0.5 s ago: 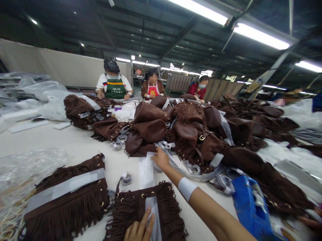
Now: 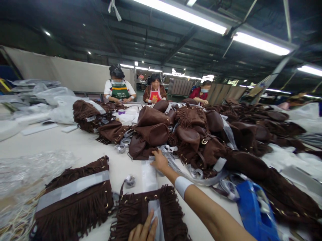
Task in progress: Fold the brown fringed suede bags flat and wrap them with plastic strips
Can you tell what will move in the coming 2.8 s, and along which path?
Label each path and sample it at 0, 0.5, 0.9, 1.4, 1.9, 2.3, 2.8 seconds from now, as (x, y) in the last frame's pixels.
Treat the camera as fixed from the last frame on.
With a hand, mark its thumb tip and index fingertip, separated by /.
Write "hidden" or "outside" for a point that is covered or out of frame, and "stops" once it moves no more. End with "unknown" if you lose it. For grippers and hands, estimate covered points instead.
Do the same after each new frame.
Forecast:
translucent plastic strip: hidden (157, 226) (156, 230) (153, 211) (153, 210) (153, 210) (153, 213)
right hand: (152, 164)/(153, 153) (154, 158)/(154, 158) (156, 179)/(157, 177) outside outside outside outside

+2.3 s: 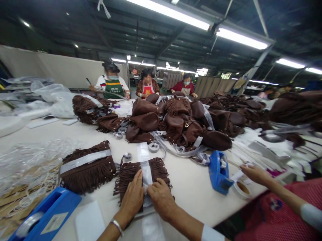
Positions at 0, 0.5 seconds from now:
left hand: (140, 187)/(142, 173) (141, 187)/(147, 182)

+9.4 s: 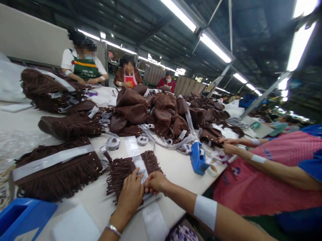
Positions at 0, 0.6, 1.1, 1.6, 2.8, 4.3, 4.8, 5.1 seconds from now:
translucent plastic strip: (141, 169) (141, 168) (140, 169) (143, 175) (142, 167) stops
left hand: (140, 184)/(143, 175) (138, 186)/(142, 177) (141, 183)/(143, 177) (143, 183)/(143, 178) (111, 169)/(113, 171) unknown

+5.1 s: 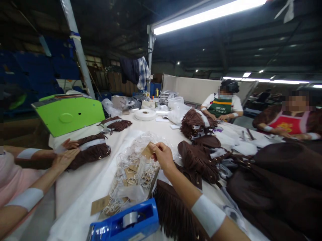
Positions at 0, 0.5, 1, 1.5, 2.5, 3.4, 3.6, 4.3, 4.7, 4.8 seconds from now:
kraft paper hang tag with white string: (148, 151) (192, 168) outside hidden hidden outside outside outside outside outside
right hand: (151, 145)/(154, 151) (207, 159)/(202, 167) outside/(245, 234) outside outside outside outside outside outside outside

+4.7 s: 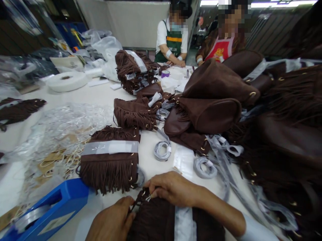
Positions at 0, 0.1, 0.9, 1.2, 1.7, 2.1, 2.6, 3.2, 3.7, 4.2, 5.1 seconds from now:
brown fringed suede bag with coiled strap: (174, 222) (173, 219) (173, 205) (172, 204) (172, 204) (172, 204) (172, 201) (170, 200) stops
kraft paper hang tag with white string: (150, 197) (160, 174) (150, 179) (147, 177) (147, 180) (147, 180) (149, 180) (148, 180) (150, 175) (150, 181) (144, 185)
left hand: (126, 211)/(133, 207) (118, 213)/(129, 209) (126, 181)/(140, 174) (142, 178)/(147, 179) (149, 183)/(139, 187) (144, 181)/(140, 191) (135, 177)/(136, 190) (147, 170)/(143, 179) (151, 169)/(144, 177) (142, 175)/(138, 183) (137, 176)/(136, 182)
right hand: (157, 190)/(153, 193) (159, 181)/(156, 182) (155, 180)/(153, 180) (154, 179)/(152, 179) (153, 180)/(149, 180) (152, 180)/(148, 180) (155, 178)/(152, 179) (155, 178)/(153, 180) (158, 177)/(156, 179) (156, 179)/(155, 181) (151, 183)/(146, 184)

